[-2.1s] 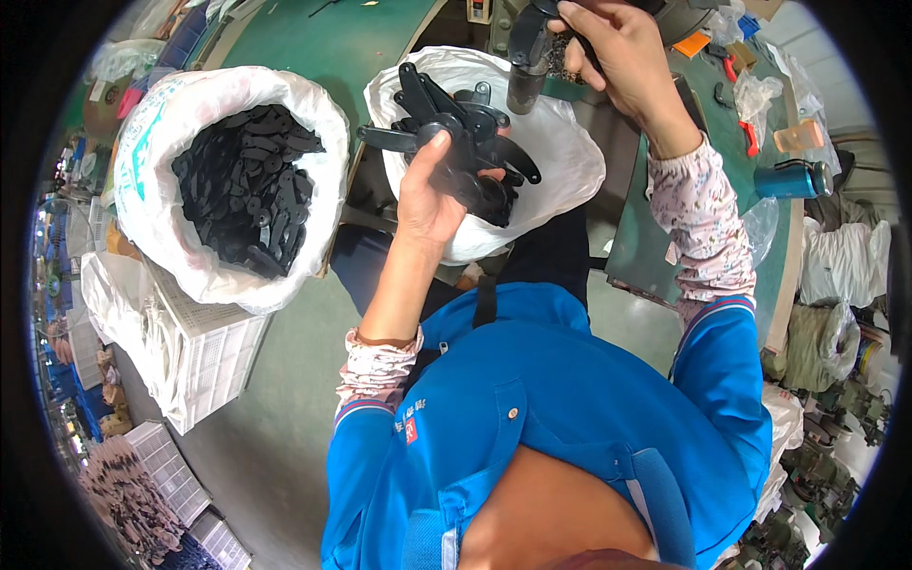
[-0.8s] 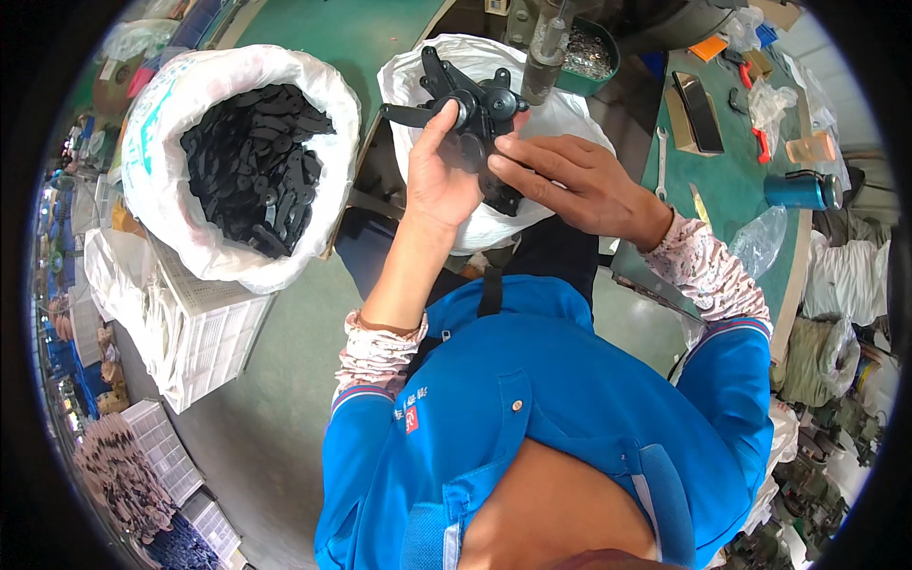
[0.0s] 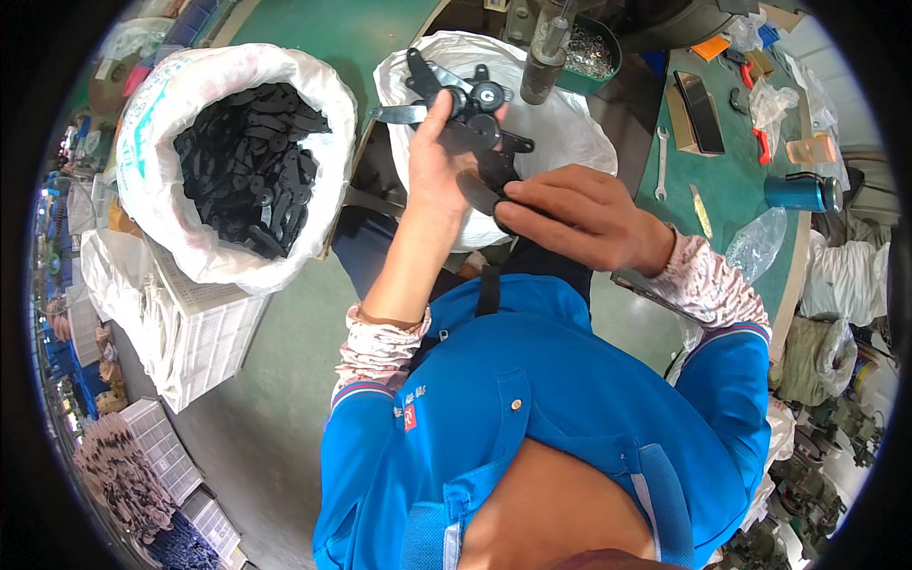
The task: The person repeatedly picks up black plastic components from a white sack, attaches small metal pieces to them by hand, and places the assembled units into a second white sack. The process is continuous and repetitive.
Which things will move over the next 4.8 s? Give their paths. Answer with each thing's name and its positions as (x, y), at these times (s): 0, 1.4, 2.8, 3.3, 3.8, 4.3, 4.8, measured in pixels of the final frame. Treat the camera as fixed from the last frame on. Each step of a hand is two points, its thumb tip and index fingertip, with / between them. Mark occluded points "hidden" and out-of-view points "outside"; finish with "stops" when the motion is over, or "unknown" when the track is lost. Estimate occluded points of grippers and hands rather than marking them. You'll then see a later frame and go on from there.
bunch of black plastic components: (459, 111) (436, 100) (463, 102) (476, 107) (480, 129) (480, 127) (484, 134)
black plastic hinged piece: (493, 185) (600, 160) (557, 2) hidden hidden hidden hidden
black plastic hinged piece: hidden hidden hidden (524, 117) (610, 103) (587, 90) (550, 9)
left hand: (443, 93)/(472, 92) (410, 85)/(433, 70) (453, 108)/(474, 89) (479, 111)/(508, 104) (450, 112)/(503, 99) (449, 114)/(497, 102) (500, 131)/(513, 123)
right hand: (540, 224)/(506, 207) (585, 167)/(593, 149) outside (523, 130)/(538, 106) (608, 107)/(589, 78) (603, 96)/(590, 76) outside

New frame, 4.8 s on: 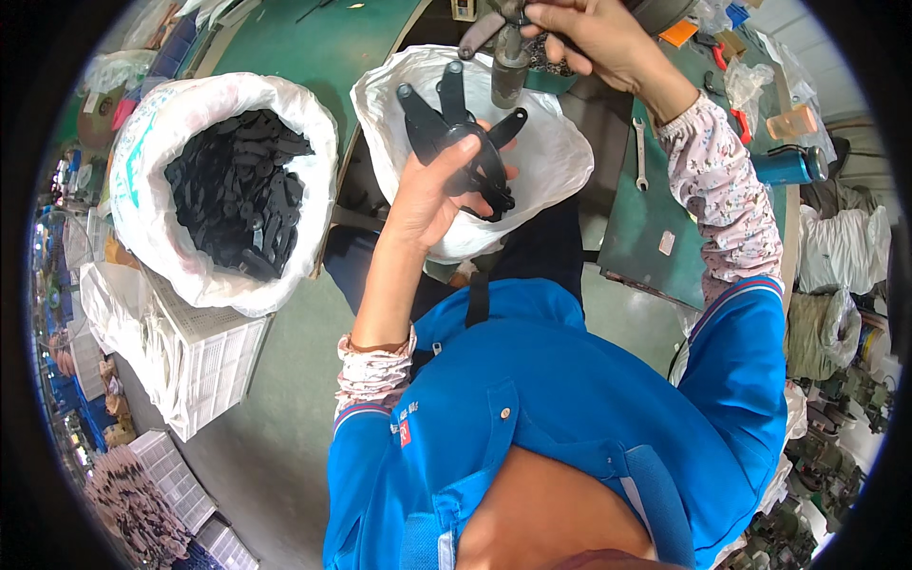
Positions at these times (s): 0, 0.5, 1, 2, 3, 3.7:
bunch of black plastic components: (459, 142) (489, 168) (499, 166) (500, 155) (452, 153) (478, 178)
left hand: (473, 138)/(487, 129) (521, 195)/(517, 176) (510, 203)/(518, 153) (505, 167)/(503, 141) (470, 151)/(460, 124) (484, 179)/(514, 167)
right hand: outside (504, 151)/(486, 116) (521, 128)/(495, 122) (519, 124)/(504, 76) (503, 162)/(507, 141) (562, 101)/(509, 97)

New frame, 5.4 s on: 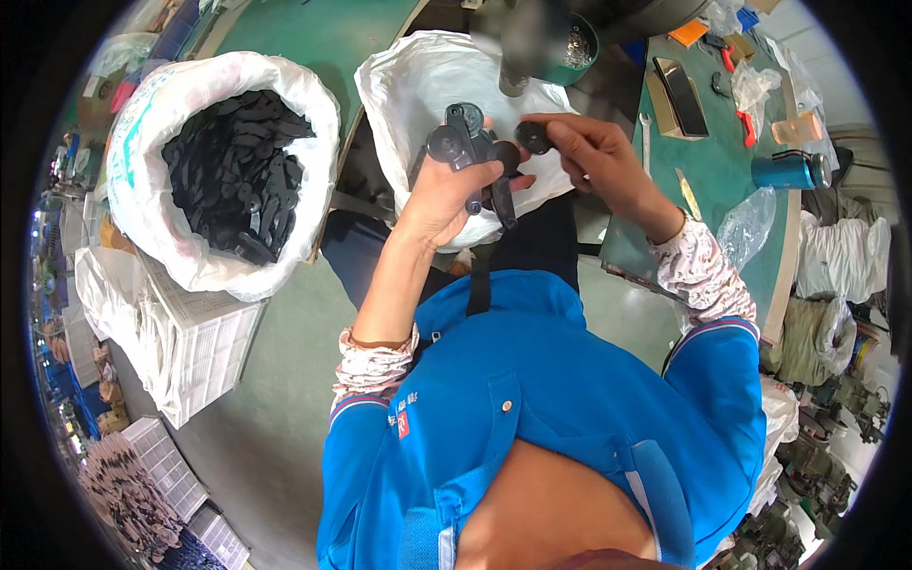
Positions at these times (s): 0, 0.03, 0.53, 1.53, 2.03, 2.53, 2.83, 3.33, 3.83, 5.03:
bunch of black plastic components: (470, 154) (471, 153) (474, 145) (458, 146) (457, 141) (469, 138) (481, 155) hidden hidden hidden
black plastic hinged piece: (533, 137) (525, 141) (538, 91) hidden hidden hidden hidden hidden hidden hidden
black plastic hinged piece: hidden hidden hidden (548, 87) (545, 52) (530, 14) hidden hidden hidden hidden
black plastic hinged piece: hidden hidden hidden hidden hidden hidden (529, 90) (524, 98) (534, 9) hidden
left hand: (500, 165)/(490, 124) (501, 164)/(489, 123) (508, 145)/(512, 132) (493, 142)/(497, 136) (484, 137)/(488, 116) (489, 135)/(499, 134) (486, 126)/(515, 133) (477, 124)/(540, 131) (481, 134)/(517, 128) (516, 367)/(584, 310)
right hand: (554, 132)/(530, 132) (547, 137)/(525, 138) (563, 91)/(549, 82) (542, 101)/(521, 89) (567, 55)/(548, 35) (548, 47)/(531, 44) (543, 96)/(530, 85) (553, 111)/(532, 70) outside (507, 177)/(496, 158)

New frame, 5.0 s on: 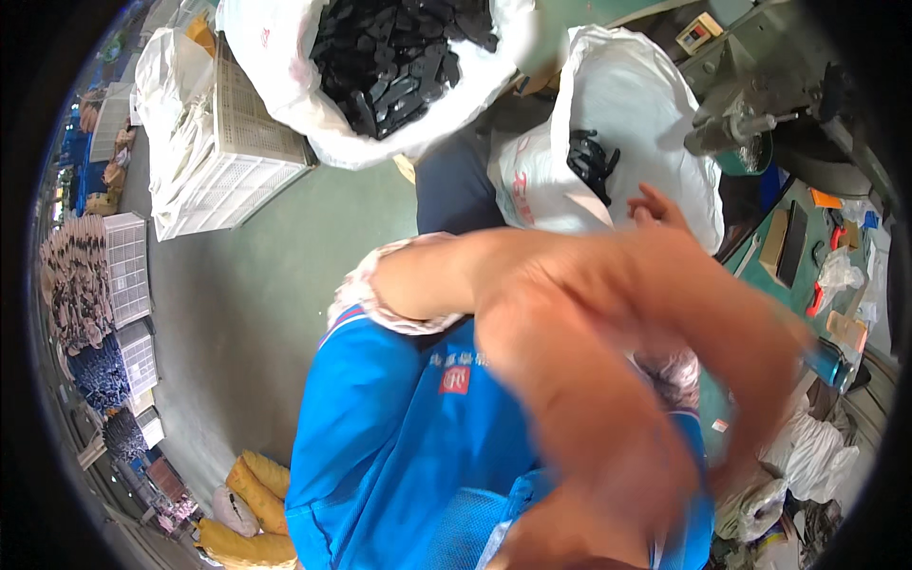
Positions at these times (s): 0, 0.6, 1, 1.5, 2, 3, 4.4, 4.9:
black plastic hinged piece: hidden hidden hidden hidden hidden hidden (557, 141) (613, 228)
left hand: (661, 413)/(728, 397) (400, 45)/outside (415, 24)/outside (420, 33)/(481, 8) (427, 36)/(488, 11) (420, 52)/(455, 26) (459, 78)/(479, 33) (448, 68)/(487, 2)
right hand: (639, 209)/(638, 186) (624, 250)/(618, 230) (619, 237)/(614, 218) (609, 253)/(607, 235) (608, 254)/(607, 234) (616, 255)/(618, 237) (560, 152)/(575, 151) (617, 240)/(628, 238)

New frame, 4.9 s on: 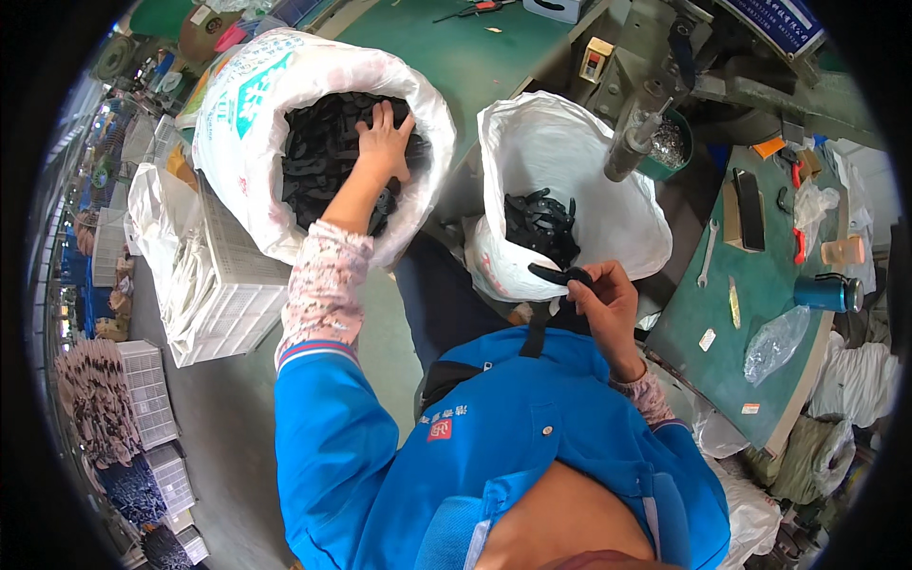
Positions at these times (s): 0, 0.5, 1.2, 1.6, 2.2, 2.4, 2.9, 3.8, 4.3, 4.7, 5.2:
bunch of black plastic components: hidden hidden (335, 160) (331, 161) (344, 173) (337, 182) (351, 165) (524, 138) (546, 157) (507, 161) (349, 171)
black plastic hinged piece: (567, 276) (573, 284) (588, 275) (552, 273) (399, 197) (427, 190) (636, 192) (655, 93) (624, 90) hidden hidden
left hand: (397, 179)/(412, 108) (400, 176)/(411, 136) (317, 135)/(318, 134) (304, 143)/(304, 141) (359, 159)/(349, 149) (337, 166)/(340, 159) (321, 152)/(327, 147) (511, 112)/(524, 98) (536, 139)/(557, 126) (496, 136)/(516, 124) (332, 146)/(338, 145)
right hand: (573, 285)/(584, 280) (578, 293)/(590, 287) (589, 276)/(588, 265) (552, 274)/(541, 260) (406, 187)/(393, 194) (429, 186)/(424, 184) (649, 197)/(644, 173) (673, 76)/(659, 85) (566, 219)/(602, 170) (633, 220)/(621, 206) (610, 231)/(603, 220)

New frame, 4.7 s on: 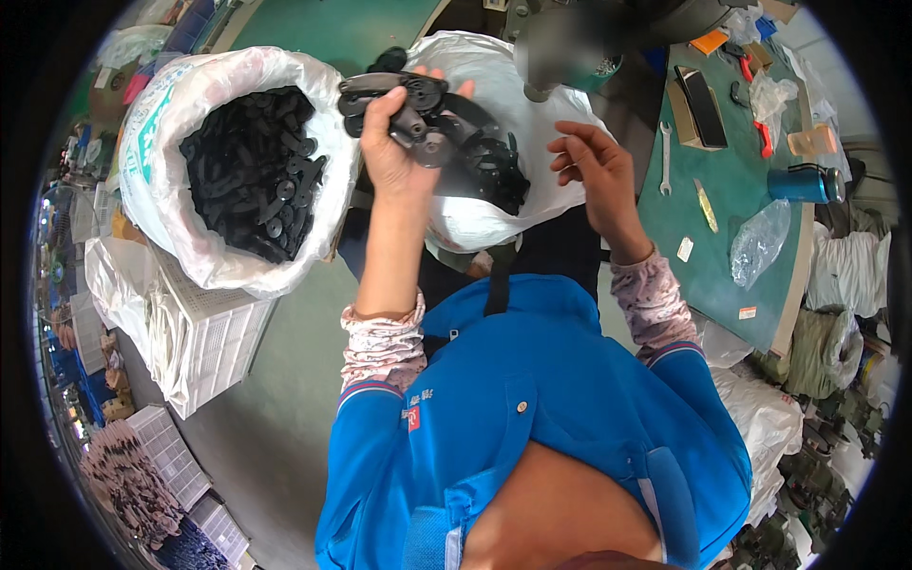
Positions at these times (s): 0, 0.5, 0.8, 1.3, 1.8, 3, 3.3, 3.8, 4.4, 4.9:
bunch of black plastic components: (413, 111) (272, 171) (284, 169) (266, 183) (276, 187) (332, 138) (478, 120) (480, 132) (506, 143) (490, 157)
black plastic hinged piece: hidden hidden hidden hidden hidden (493, 104) (534, 98) (580, 4) (545, 14) hidden
black plastic hinged piece: hidden hidden hidden hidden hidden hidden hidden hidden (525, 116) (546, 107)
left hand: (392, 90)/(415, 71) (249, 153)/(255, 150) (263, 150)/(264, 145) (250, 165)/(258, 160) (257, 167)/(249, 159) (359, 141)/(341, 105) (517, 152)/(486, 79) (489, 116)/(498, 107) (534, 164)/(532, 111) (509, 163)/(514, 119)
right hand: (571, 138)/(555, 127) (550, 155)/(541, 146) (485, 178)/(487, 174) (500, 191)/(497, 190) (507, 252)/(503, 246) (498, 105)/(482, 97) (539, 98)/(515, 66) outside (519, 144)/(524, 128) (554, 110)/(534, 92)

